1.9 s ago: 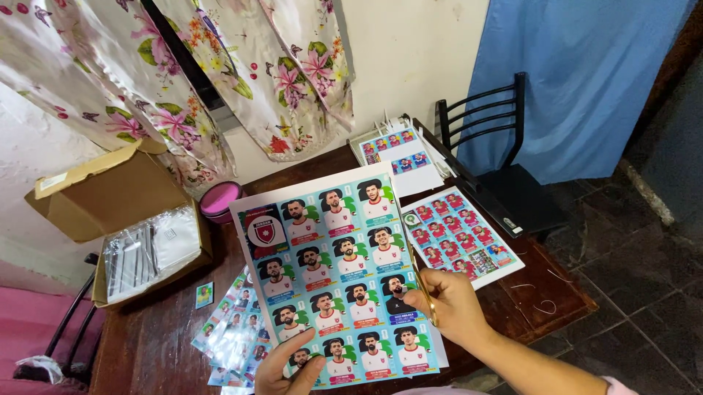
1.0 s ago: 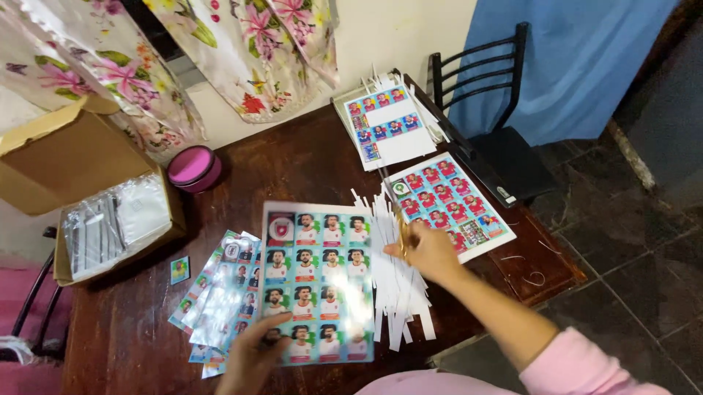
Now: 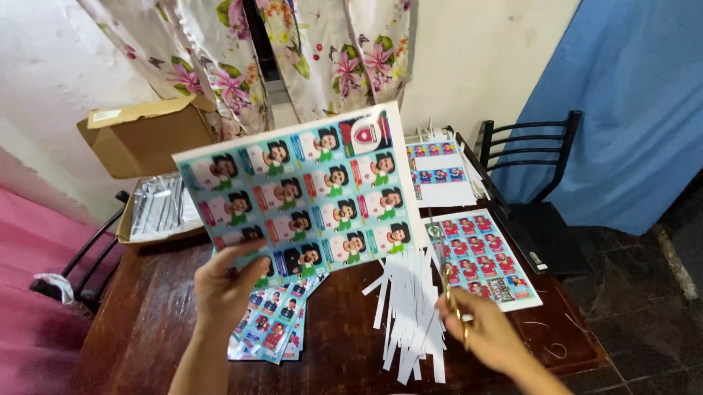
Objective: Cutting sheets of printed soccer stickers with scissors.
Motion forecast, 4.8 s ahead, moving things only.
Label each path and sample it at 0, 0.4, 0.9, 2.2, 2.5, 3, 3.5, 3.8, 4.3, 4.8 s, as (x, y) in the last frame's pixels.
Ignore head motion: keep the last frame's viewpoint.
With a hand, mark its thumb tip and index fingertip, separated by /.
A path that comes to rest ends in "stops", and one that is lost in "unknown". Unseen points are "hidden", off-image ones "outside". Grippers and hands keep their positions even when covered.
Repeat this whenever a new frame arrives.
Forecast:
gold-handled scissors: (448, 285) (440, 288) (440, 290) (436, 293) (438, 289) (443, 291) (445, 299) (442, 295) (440, 297) (448, 287)
sticker sheet of white-shirted players: (302, 197) (312, 196) (314, 196) (310, 205) (316, 216) (333, 244) (328, 245) (327, 247) (328, 250) (340, 277)
left hand: (265, 264)/(261, 245) (270, 264)/(267, 244) (271, 264)/(266, 244) (269, 269)/(264, 249) (272, 279)/(269, 259) (280, 299)/(281, 278) (283, 305)/(282, 287) (282, 307)/(280, 288) (280, 309)/(279, 290) (290, 324)/(292, 305)
right hand: (443, 317)/(442, 308) (448, 338)/(436, 328) (453, 342)/(437, 330) (432, 336)/(439, 340) (449, 341)/(440, 343) (455, 338)/(430, 337) (436, 336)/(439, 333) (430, 337)/(441, 339) (430, 338)/(439, 342) (444, 319)/(434, 313)

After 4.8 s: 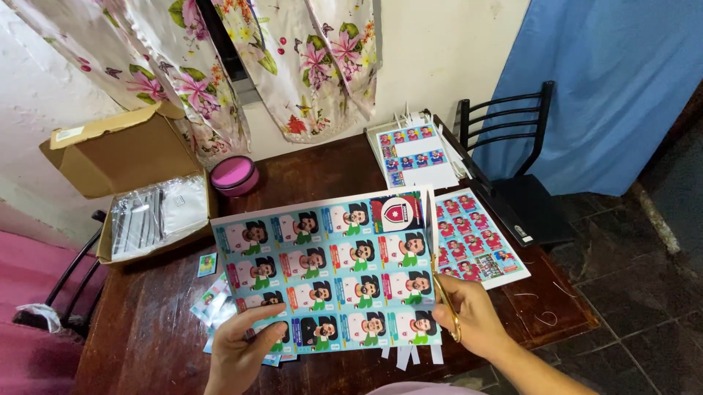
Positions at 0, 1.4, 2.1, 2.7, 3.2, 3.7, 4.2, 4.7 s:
gold-handled scissors: (435, 274) (434, 240) (426, 185) (414, 301) stops
sticker sheet of white-shirted players: (327, 274) (318, 265) (326, 224) (273, 187) (280, 191) stops
left hand: (281, 328)/(281, 308) (277, 314)/(278, 293) (277, 296)/(276, 273) (269, 277)/(256, 252) (273, 282)/(261, 258) stops
right hand: (433, 308)/(425, 301) (422, 271)/(431, 277) (403, 229)/(412, 224) (415, 352)/(415, 338) (419, 356)/(416, 349) (419, 356)/(418, 347) (420, 356)/(420, 347) (422, 354)/(425, 352)

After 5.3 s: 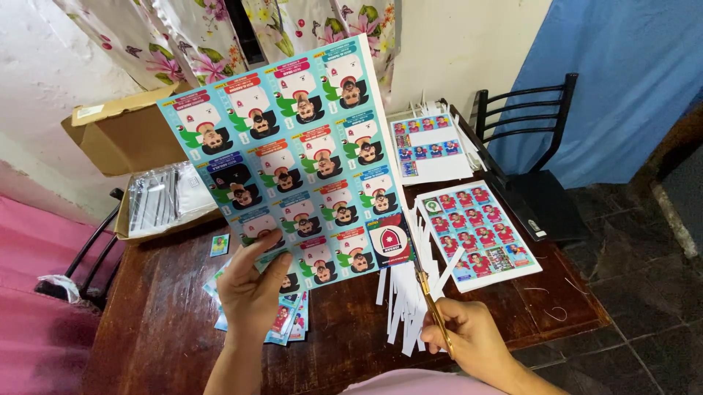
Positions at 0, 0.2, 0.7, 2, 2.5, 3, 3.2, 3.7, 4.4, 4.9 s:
gold-handled scissors: (424, 285) (424, 286) (419, 277) (431, 280) (429, 279) (434, 264) (436, 263) (438, 269) (438, 267) (443, 252)
sticker sheet of white-shirted players: (294, 171) (295, 171) (302, 188) (316, 208) (320, 209) (342, 236) (342, 236) (344, 233) (344, 241) (356, 257)
left hand: (289, 259)/(278, 237) (289, 259)/(277, 238) (285, 266)/(275, 242) (304, 288)/(297, 268) (302, 289)/(297, 269) (313, 305)/(309, 284) (314, 305)/(310, 285) (319, 305)/(315, 284) (319, 307)/(314, 287) (323, 317)/(321, 296)
right hand: (422, 333)/(429, 336) (420, 330)/(430, 335) (432, 323)/(428, 325) (422, 319)/(429, 322) (421, 318)/(431, 322) (430, 303)/(416, 284) (429, 303)/(418, 285) (423, 298)/(426, 295) (422, 297)/(428, 294) (431, 282)/(418, 262)

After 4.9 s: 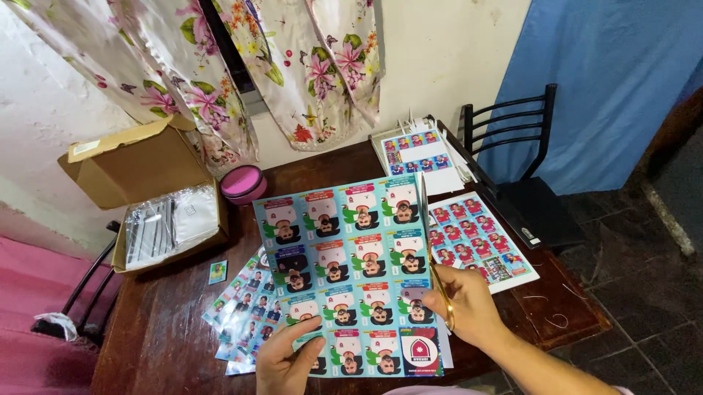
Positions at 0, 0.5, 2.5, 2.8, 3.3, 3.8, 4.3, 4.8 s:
gold-handled scissors: (433, 269) (433, 275) (432, 259) (419, 263) (425, 270) (425, 267) (414, 256) (425, 267)
sticker sheet of white-shirted players: (349, 280) (355, 285) (273, 303) stops
bunch of white paper strips: (418, 362) (418, 362) (418, 362) (418, 362) (410, 299) stops
left hand: (321, 343)/(318, 321) (326, 344)/(323, 323) (223, 258)/(234, 231) (323, 285)/(316, 258) (387, 305)/(369, 279) (392, 307)/(382, 293) (383, 276)/(376, 270) (398, 295)/(393, 288)
right hand: (423, 300)/(410, 281) (417, 298)/(421, 295) (417, 274)/(428, 290) (407, 273)/(420, 287) (411, 288)/(423, 305) (418, 279)/(420, 295) (411, 260)/(412, 274) (424, 282)/(424, 297)

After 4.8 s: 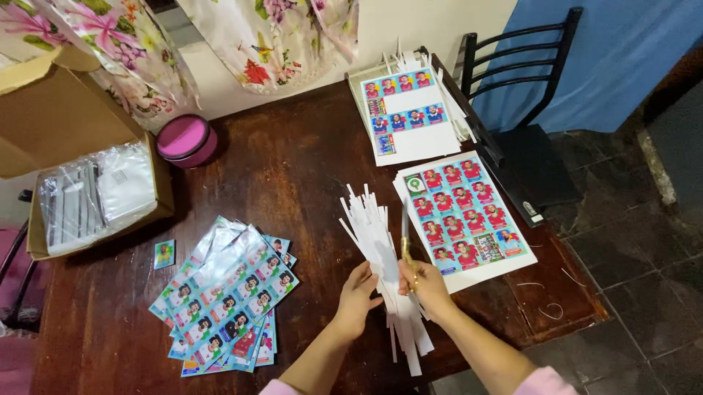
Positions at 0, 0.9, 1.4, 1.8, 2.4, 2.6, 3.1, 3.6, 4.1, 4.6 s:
gold-handled scissors: (405, 244) (540, 347) (534, 353) (525, 343) (540, 299) (557, 300) outside (506, 261) (397, 348) (403, 355)
sticker sheet of red-shirted players: (465, 218) (465, 218) (465, 218) (465, 217) (496, 249) (496, 269) (521, 280) (300, 296) (95, 355) (151, 324)
bunch of white paper strips: (384, 274) outside stops
left hand: (373, 275)/(369, 263) (437, 274)/(454, 260) (429, 282)/(442, 266) (430, 281)/(442, 268) (481, 318)/(488, 312) (490, 349)/(502, 340) (393, 279)/(396, 270) (235, 352)/(226, 326) outside outside/(103, 393)
right hand: (403, 261)/(402, 278) (527, 374)/(525, 385) (522, 380)/(521, 392) (515, 369)/(514, 382) (508, 318)/(506, 325) (522, 318)/(525, 324) (637, 354)/(649, 341) (469, 337)/(477, 326) outside/(410, 389) outside

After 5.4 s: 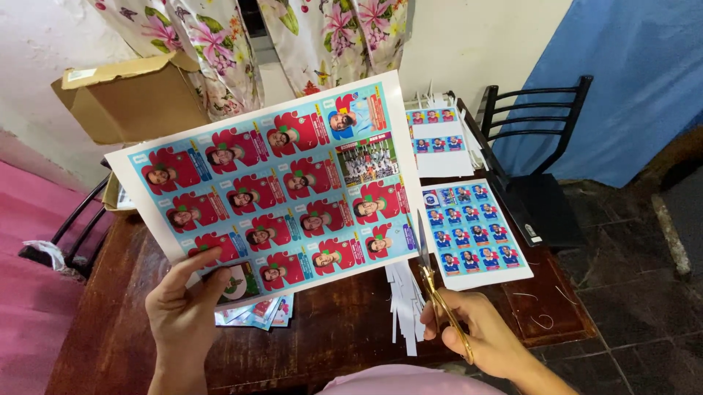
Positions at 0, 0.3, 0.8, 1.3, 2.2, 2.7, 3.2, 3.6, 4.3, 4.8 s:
sticker sheet of red-shirted players: (275, 197) (272, 197) (270, 199) (268, 201) (274, 211) (302, 236) (301, 239) (302, 235) (304, 242) (311, 264)
left hand: (227, 275)/(217, 253) (224, 277)/(215, 257) (224, 281)/(213, 259) (223, 282)/(212, 259) (225, 284)/(216, 262) (242, 299)/(237, 276) (242, 303)/(237, 285) (246, 301)/(239, 281) (246, 300)/(241, 281) (250, 318)/(247, 299)
right hand: (447, 334)/(428, 325) (443, 336)/(428, 325) (444, 338)/(432, 333) (435, 339)/(432, 337) (421, 335)/(434, 340) (439, 327)/(420, 328) (425, 326)/(423, 320) (421, 323)/(430, 328) (421, 315)/(417, 309) (425, 307)/(409, 288)

